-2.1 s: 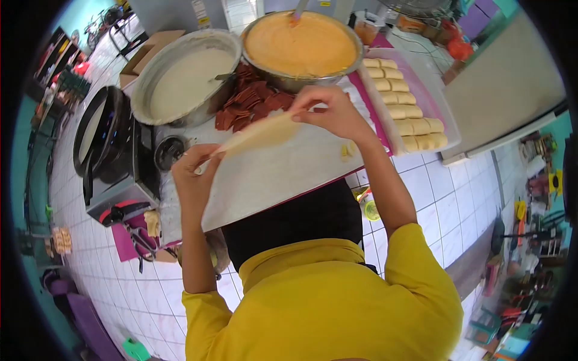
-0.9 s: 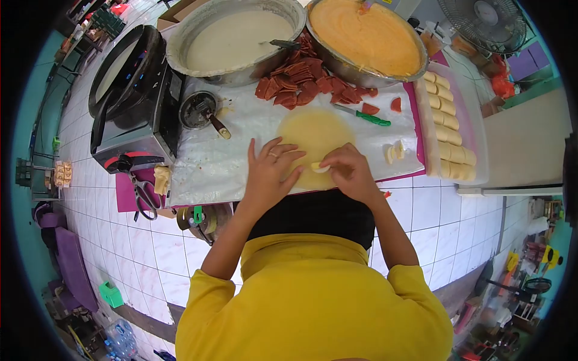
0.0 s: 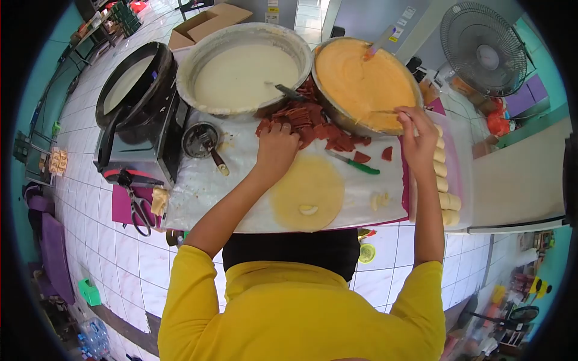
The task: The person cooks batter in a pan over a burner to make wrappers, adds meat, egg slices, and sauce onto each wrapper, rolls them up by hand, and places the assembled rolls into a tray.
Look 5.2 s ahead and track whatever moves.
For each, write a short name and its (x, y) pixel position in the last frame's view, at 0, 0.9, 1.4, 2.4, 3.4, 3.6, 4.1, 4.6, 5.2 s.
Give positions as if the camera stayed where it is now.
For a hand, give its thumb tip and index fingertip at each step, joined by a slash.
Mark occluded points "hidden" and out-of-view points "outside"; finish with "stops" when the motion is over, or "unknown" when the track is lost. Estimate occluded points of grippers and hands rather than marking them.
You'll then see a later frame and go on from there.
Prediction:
thin pale yellow crepe wrapper: (307, 191) (307, 191) (307, 191) (307, 191) (307, 185) (313, 187) (317, 194) (317, 202) (310, 195)
red meat slice: hidden (310, 137) (305, 173) hidden hidden hidden hidden hidden hidden
metal sauce spoon: (379, 112) (393, 124) (346, 183) (341, 192) (374, 126) stops
left hand: (297, 144)/(294, 139) (307, 136)/(309, 128) (302, 173)/(304, 167) (302, 209)/(309, 205) (275, 199)/(274, 195) (285, 186)/(286, 181) (308, 174)/(311, 169) (336, 188)/(335, 182) (307, 183)/(311, 166)
right hand: (400, 114)/(399, 108) (436, 137)/(429, 135) (393, 170)/(383, 169) (380, 187)/(373, 183) (273, 211)/(286, 206) (291, 210)/(296, 209) (311, 238)/(300, 232) (337, 211)/(345, 203) (318, 232)/(318, 226)

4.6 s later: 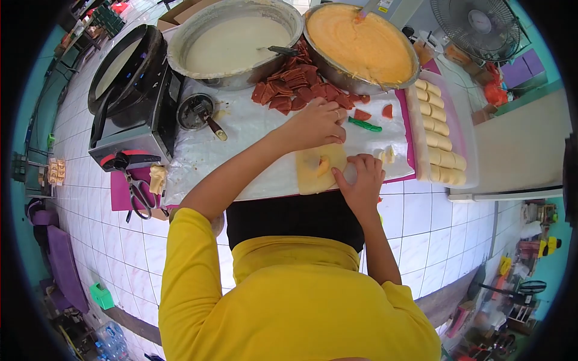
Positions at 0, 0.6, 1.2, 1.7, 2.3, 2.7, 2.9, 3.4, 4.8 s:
thin pale yellow crepe wrapper: (321, 162) (312, 157) (310, 152) (310, 154) (310, 152) (310, 150) (309, 145) (311, 148) (314, 153)
left hand: (339, 144)/(337, 138) (309, 142)/(311, 124) (304, 158)/(307, 148) (296, 185)/(309, 179) (311, 183)/(305, 176) (310, 170)/(303, 166) (309, 167)/(302, 162) (307, 164)/(307, 144) (309, 162)/(307, 147)
right hand: (342, 168)/(350, 160) (324, 192)/(324, 186) (319, 149)/(313, 130) (329, 189)/(324, 177) (324, 184)/(326, 166) (319, 175)/(324, 146) (316, 183)/(313, 166) (313, 167)/(316, 150) (324, 162)/(319, 149)

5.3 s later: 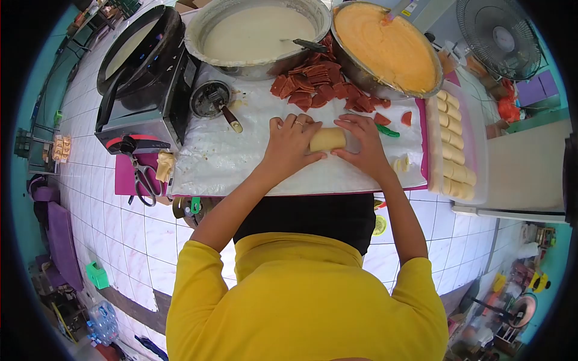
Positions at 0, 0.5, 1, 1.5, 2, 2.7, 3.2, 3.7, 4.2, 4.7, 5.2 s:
thin pale yellow crepe wrapper: (328, 139) (330, 149) (326, 153) (327, 151) (326, 152) (323, 153) (330, 161) (462, 163) (469, 162) stops
left hand: (323, 151)/(320, 127) (330, 169)/(324, 120) (330, 168)/(315, 120) (328, 168)/(317, 123) (327, 167)/(319, 126) (302, 145)/(284, 119) (303, 147)/(296, 129) (307, 147)/(307, 139) (309, 146)/(309, 140) (311, 146)/(311, 142) (295, 153)/(296, 146)
right hand: (336, 146)/(338, 123) (345, 132)/(348, 136) (334, 135)/(342, 138) (347, 149)/(351, 149) (336, 138)/(346, 143) (330, 165)/(314, 135) (339, 172)/(327, 156) (461, 177)/(454, 154) (470, 173)/(465, 155) (473, 172)/(467, 153) (473, 154)/(472, 152)

